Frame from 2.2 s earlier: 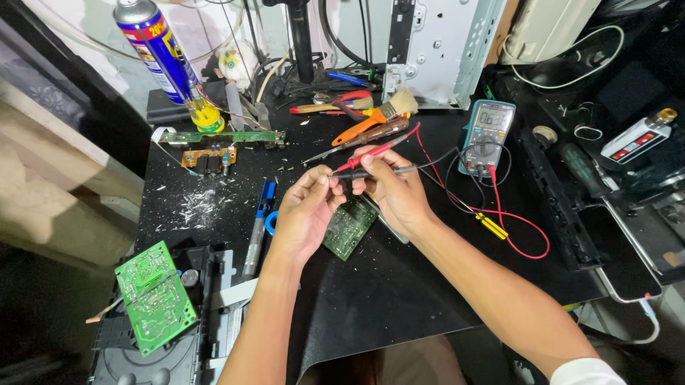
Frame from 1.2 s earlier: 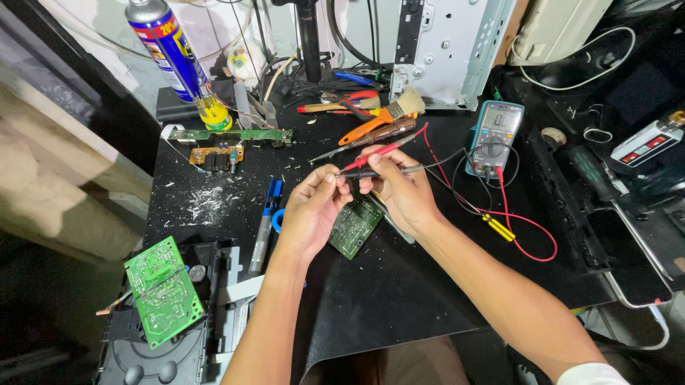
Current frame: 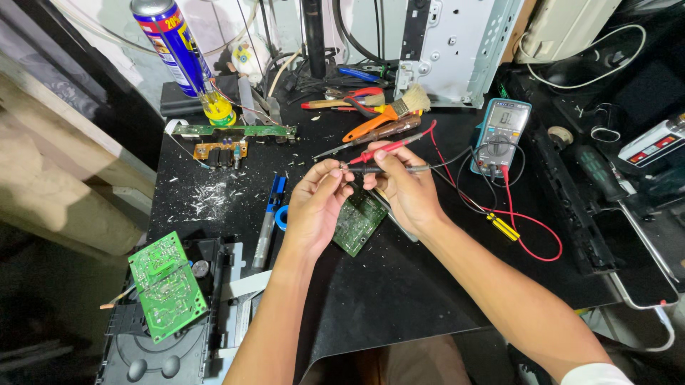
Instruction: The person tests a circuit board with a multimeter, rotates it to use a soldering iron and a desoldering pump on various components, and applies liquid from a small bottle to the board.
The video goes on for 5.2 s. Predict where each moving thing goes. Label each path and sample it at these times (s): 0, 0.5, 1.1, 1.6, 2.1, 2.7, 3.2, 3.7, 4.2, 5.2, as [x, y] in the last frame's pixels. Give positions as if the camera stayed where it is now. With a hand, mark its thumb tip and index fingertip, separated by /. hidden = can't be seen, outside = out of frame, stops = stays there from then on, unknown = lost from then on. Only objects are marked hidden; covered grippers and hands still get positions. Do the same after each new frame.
red and black multimeter probes: [380, 161] [382, 160] [385, 160] [385, 162] [385, 162] [397, 159] [390, 161] [393, 162] [394, 179] [400, 205]
tiny electronic component: [342, 168] [342, 167] [342, 169] [343, 168] [342, 169] [343, 170] [342, 171] [340, 172] [320, 166] [318, 174]
left hand: [337, 173]/[338, 166] [336, 173]/[337, 166] [336, 174]/[338, 167] [336, 175]/[338, 168] [338, 176]/[340, 169] [338, 175]/[340, 169] [338, 175]/[340, 169] [335, 176]/[337, 169] [316, 170]/[317, 161] [319, 177]/[317, 171]
right hand: [382, 155]/[373, 148] [382, 154]/[371, 148] [382, 155]/[371, 150] [381, 155]/[370, 149] [380, 156]/[370, 151] [380, 157]/[370, 153] [379, 157]/[367, 151] [378, 157]/[366, 153] [418, 133]/[402, 129] [416, 165]/[425, 149]

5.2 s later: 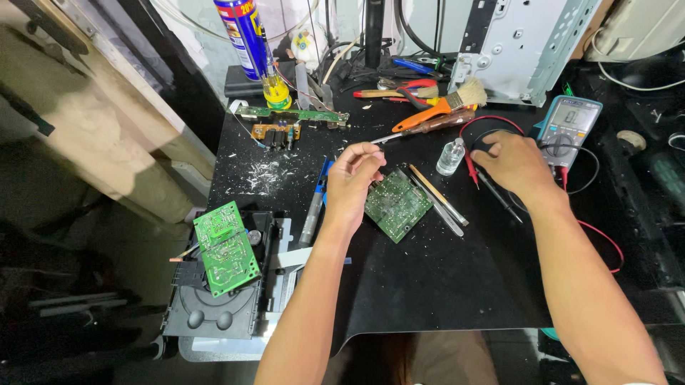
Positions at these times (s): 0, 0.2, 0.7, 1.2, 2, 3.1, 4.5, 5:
red and black multimeter probes: [484, 176] [505, 199] stops
tiny electronic component: [379, 154] [381, 153] [396, 163] [416, 155] [425, 140] [391, 177] [380, 182] [382, 183]
square green circuit board: [397, 206] [397, 206] [397, 206] [397, 206] [396, 190] [380, 157] stops
left hand: [380, 157]/[378, 151] [380, 156]/[375, 149] [394, 168]/[392, 161] [372, 154]/[375, 145] [409, 215]/[393, 169] [342, 143]/[377, 137] [357, 150]/[374, 151] [359, 150]/[377, 148]
right hand: [475, 156]/[487, 140] [482, 124]/[491, 124] [400, 171]/[402, 162] [421, 154]/[425, 150] [429, 147]/[432, 139] [394, 181]/[399, 173] [384, 188]/[394, 165] [385, 189]/[396, 166]

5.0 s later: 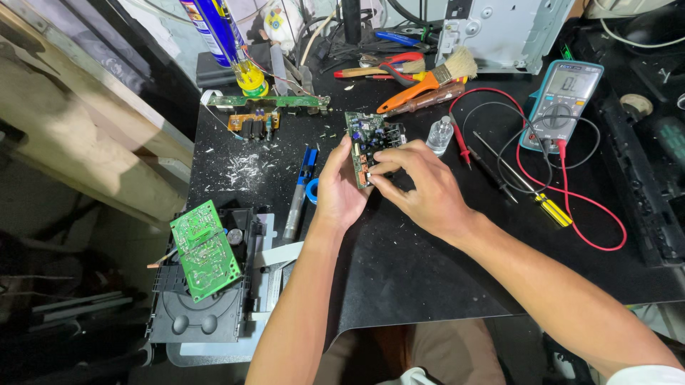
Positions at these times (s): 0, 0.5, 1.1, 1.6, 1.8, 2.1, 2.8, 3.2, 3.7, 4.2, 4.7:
square green circuit board: [375, 145] [358, 138] [360, 123] [362, 124] [366, 125] [363, 127] [363, 127] [366, 129] stops
left hand: [345, 138]/[364, 134] [341, 136]/[327, 118] [354, 134]/[309, 116] [367, 142]/[362, 123] [380, 150]/[384, 134] [378, 150]/[377, 133] [378, 151]/[377, 133] [379, 151]/[378, 135] [381, 151]/[380, 135] stops
right hand: [373, 179]/[382, 154] [390, 167]/[402, 143] [410, 146]/[411, 131] [416, 137]/[409, 132] [418, 134]/[410, 129] [415, 136]/[410, 130] [414, 140]/[410, 132] [416, 139]/[410, 131] stops

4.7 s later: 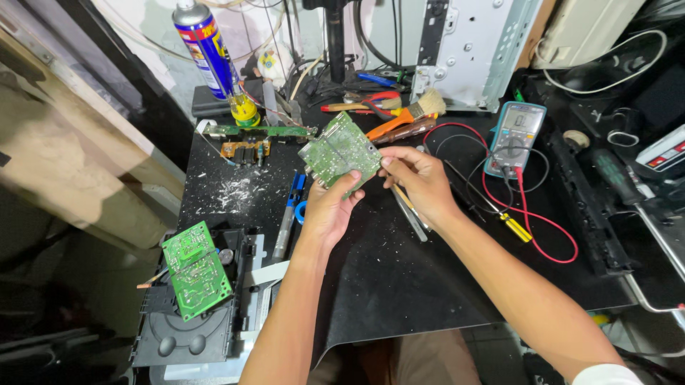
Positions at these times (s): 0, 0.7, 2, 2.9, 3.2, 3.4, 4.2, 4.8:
square green circuit board: [340, 154] [478, 143] outside [345, 136] [257, 147] [246, 142] [272, 148] [281, 148]
blue soldering iron: hidden hidden hidden [613, 68] [440, 98] [422, 109] [405, 146] [340, 169]
left hand: [355, 174]/[351, 163] [493, 169]/[490, 152] outside [358, 157]/[356, 145] [272, 160]/[273, 149] [260, 157]/[259, 147] [284, 162]/[284, 153] [297, 162]/[294, 151]
right hand: [387, 164]/[378, 156] [611, 126]/[598, 117] outside [631, 83]/[644, 74] [438, 99]/[454, 89] [419, 112]/[427, 105] [414, 144]/[409, 139] [330, 218]/[333, 191]

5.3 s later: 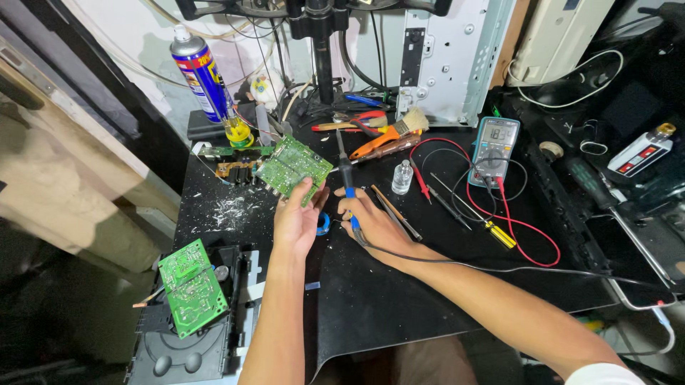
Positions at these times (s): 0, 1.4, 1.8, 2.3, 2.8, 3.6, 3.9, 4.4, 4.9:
blue soldering iron: [349, 187] [367, 185] [369, 181] [373, 178] [444, 149] [420, 176] stops
right hand: [345, 227]/[343, 212] [350, 221]/[361, 197] [349, 218]/[363, 195] [367, 198]/[363, 191] [454, 150]/[442, 140] [428, 160]/[416, 174] [420, 163]/[409, 178] [416, 165]/[406, 181] [416, 165]/[405, 182]

